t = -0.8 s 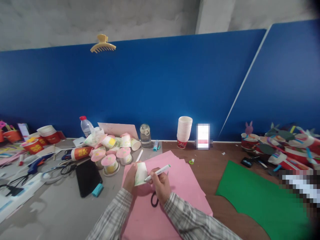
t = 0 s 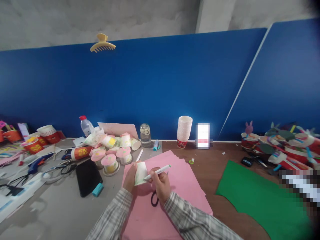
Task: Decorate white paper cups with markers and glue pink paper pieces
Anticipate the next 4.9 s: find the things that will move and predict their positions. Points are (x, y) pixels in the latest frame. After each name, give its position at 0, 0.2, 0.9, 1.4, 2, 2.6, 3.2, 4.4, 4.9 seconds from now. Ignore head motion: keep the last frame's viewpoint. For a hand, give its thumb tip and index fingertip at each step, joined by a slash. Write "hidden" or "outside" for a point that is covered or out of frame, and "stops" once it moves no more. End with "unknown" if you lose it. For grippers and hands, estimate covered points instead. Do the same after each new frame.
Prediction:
right hand: (152, 171)/(150, 176) (152, 171)/(150, 175) (154, 168)/(153, 173) (152, 171)/(151, 175) (154, 168)/(152, 172) (156, 167)/(152, 167) (156, 168)/(151, 170) stops

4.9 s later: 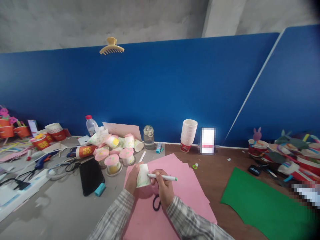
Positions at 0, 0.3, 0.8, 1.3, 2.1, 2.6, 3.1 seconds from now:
white marker with green end: (162, 177) (161, 178) (162, 178) (164, 177) (165, 178) (160, 180) (158, 185)
right hand: (158, 171)/(153, 174) (157, 172)/(152, 175) (158, 172)/(153, 176) (159, 171)/(154, 173) (159, 172)/(158, 166) (155, 183)/(154, 167) (156, 182)/(150, 172)

